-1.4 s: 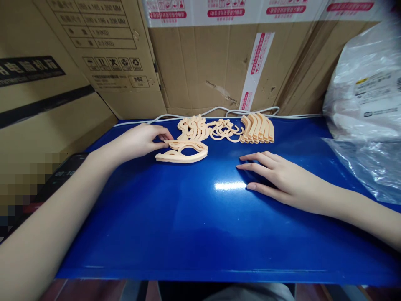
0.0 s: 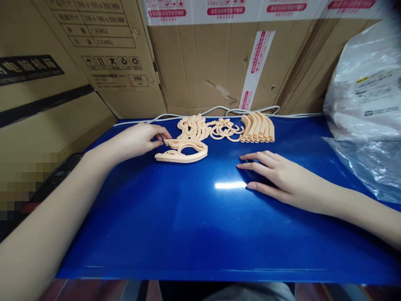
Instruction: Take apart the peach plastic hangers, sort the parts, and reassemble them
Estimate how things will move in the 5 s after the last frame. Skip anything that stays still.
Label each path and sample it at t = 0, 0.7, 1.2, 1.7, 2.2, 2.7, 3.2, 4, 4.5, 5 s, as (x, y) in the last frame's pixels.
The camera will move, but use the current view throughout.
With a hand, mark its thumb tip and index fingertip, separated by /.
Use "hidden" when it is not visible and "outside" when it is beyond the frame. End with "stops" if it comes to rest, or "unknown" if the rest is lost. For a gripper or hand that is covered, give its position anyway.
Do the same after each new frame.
peach plastic hanger arm: (266, 125) (266, 125) (266, 125) (266, 125) (266, 125) (265, 125) (265, 125) (248, 177) (240, 179) (239, 179)
peach plastic hanger arm: (271, 126) (271, 126) (271, 126) (271, 126) (271, 126) (270, 126) (269, 125) (250, 185) (241, 185) (242, 186)
left hand: (165, 142)/(169, 141) (164, 140)/(169, 140) (223, 180)/(227, 163) (233, 201)/(237, 174) (232, 200)/(236, 176) (231, 199)/(235, 175) (231, 200)/(234, 176) (229, 184)/(224, 171) (219, 188)/(211, 183) (221, 191)/(216, 183)
right hand: (249, 186)/(236, 169) (249, 186)/(237, 169) (249, 185)/(236, 166) (260, 132)/(259, 131) (262, 117)/(271, 115) (255, 118)/(268, 115) (261, 117)/(269, 117) (242, 183)/(234, 179) (248, 189)/(240, 184) (245, 180)/(240, 173)

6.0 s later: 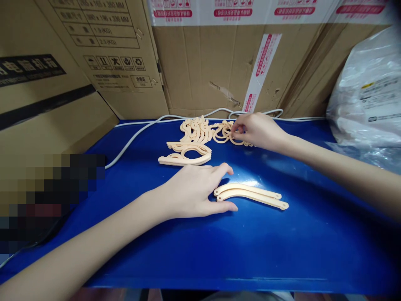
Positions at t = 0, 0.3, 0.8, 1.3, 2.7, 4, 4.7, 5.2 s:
peach plastic hanger arm: (248, 188) (248, 188) (248, 188) (248, 188) (252, 183) (221, 175) (224, 174) (231, 174)
peach plastic hanger arm: (253, 196) (253, 196) (253, 196) (253, 196) (262, 202) (253, 190) stops
peach plastic hanger hook: (237, 138) (242, 119) (244, 159) (256, 155) (254, 152) (251, 156) (252, 152) (254, 152)
left hand: (237, 208)/(229, 180) (237, 164)/(236, 154) (224, 161)/(226, 164) (248, 183)/(231, 175) (241, 196)/(231, 193) (229, 185)/(217, 186) (231, 179)/(224, 184) (233, 181)/(227, 185)
right hand: (236, 132)/(233, 133) (252, 122)/(251, 124) (261, 161)/(263, 166) (256, 162)/(258, 159) (245, 162)/(247, 169) (243, 170)/(245, 169) (249, 158)/(245, 143) (249, 158)/(247, 145)

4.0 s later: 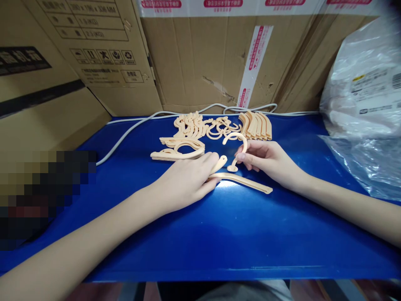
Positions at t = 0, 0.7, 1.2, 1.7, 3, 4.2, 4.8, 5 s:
peach plastic hanger arm: (213, 168) (215, 167) (223, 167) (226, 167) (224, 165) (225, 168) (219, 159) (219, 164)
left hand: (221, 178)/(209, 179) (222, 172)/(216, 177) (224, 173)/(218, 178) (226, 174)/(227, 170) (223, 171)/(221, 171) (219, 175)/(224, 171) (217, 167)/(219, 163) (216, 170)/(216, 171)
right hand: (234, 162)/(237, 162) (240, 151)/(238, 136) (240, 151)/(240, 138) (239, 152)/(238, 138) (241, 150)/(237, 131) (241, 155)/(236, 133) (241, 152)/(238, 132) (240, 151)/(237, 132)

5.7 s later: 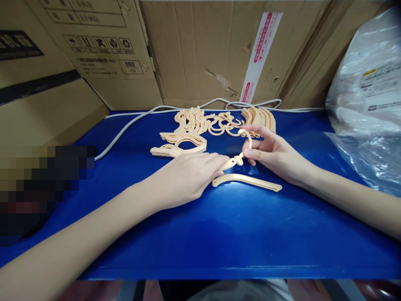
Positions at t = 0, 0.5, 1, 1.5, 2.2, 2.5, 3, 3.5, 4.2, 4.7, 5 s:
left hand: (221, 171)/(225, 168) (224, 174)/(230, 172) (227, 176)/(233, 173) (226, 175)/(231, 174) (225, 176)/(230, 174) (223, 177)/(227, 175) (216, 174)/(226, 172) (212, 175)/(221, 172) (214, 172)/(219, 173) (221, 174)/(224, 172) (216, 175)/(222, 174)
right hand: (243, 154)/(239, 130) (245, 154)/(238, 132) (246, 155)/(238, 129) (244, 157)/(233, 131) (247, 155)/(234, 130) (244, 158)/(232, 133) (242, 159)/(231, 136) (240, 159)/(230, 137) (240, 157)/(231, 135) (241, 158)/(228, 136) (241, 158)/(227, 138)

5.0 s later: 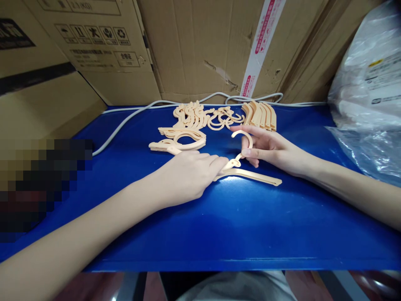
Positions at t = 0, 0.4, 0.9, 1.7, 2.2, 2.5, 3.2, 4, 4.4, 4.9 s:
peach plastic hanger arm: (226, 166) (225, 163) (208, 169) (200, 177) (196, 183) (196, 186) (197, 183) (201, 181) (204, 181) (196, 173)
peach plastic hanger arm: (248, 174) (248, 174) (250, 176) (238, 164) (241, 167) (243, 167) (239, 169) (239, 171) (239, 172) (242, 174)
peach plastic hanger hook: (249, 144) (250, 144) (245, 136) (226, 134) (225, 136) (229, 141) (230, 140) (232, 143) (235, 143) (238, 144)
left hand: (215, 169)/(221, 168) (220, 166)/(223, 163) (228, 166)/(226, 165) (225, 156)/(222, 157) (227, 159)/(225, 158) (228, 163)/(227, 161) (229, 164)/(226, 162) (226, 166)/(227, 167) (227, 169)/(229, 170) (231, 170)/(228, 177)
right hand: (241, 152)/(227, 132) (240, 153)/(229, 133) (236, 174)/(223, 151) (240, 165)/(236, 167) (236, 172)/(236, 170) (237, 172)/(237, 167) (238, 174)/(233, 165) (239, 176)/(239, 172) (239, 177)/(239, 173) (236, 179)/(236, 174)

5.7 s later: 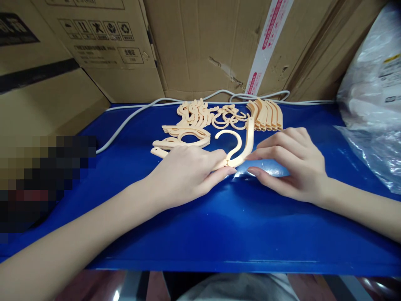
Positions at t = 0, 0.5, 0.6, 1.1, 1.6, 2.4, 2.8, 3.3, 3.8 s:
peach plastic hanger arm: (188, 160) (195, 169) (198, 170) (232, 175) (245, 175) stops
peach plastic hanger arm: (249, 144) (244, 146) (244, 142) (247, 127) (246, 138) (244, 147) (239, 148) (249, 137) (252, 139)
peach plastic hanger hook: (238, 143) (235, 139) (236, 139) (243, 131) (245, 144) (242, 153) (241, 153) (247, 149) (249, 149)
left hand: (231, 169)/(210, 176) (233, 179)/(214, 180) (233, 181)/(219, 179) (230, 181)/(230, 176) (228, 179)/(227, 175) (225, 174)/(226, 171) (225, 148)/(220, 146) (192, 108)/(181, 107) (194, 118)/(183, 114)
right hand: (248, 168)/(248, 161) (247, 169)/(236, 161) (249, 166)/(239, 160) (250, 148)/(258, 147) (253, 147)/(248, 141) (251, 149)/(245, 145) (240, 175)/(237, 164) (247, 181)/(247, 180) (246, 182)/(246, 176)

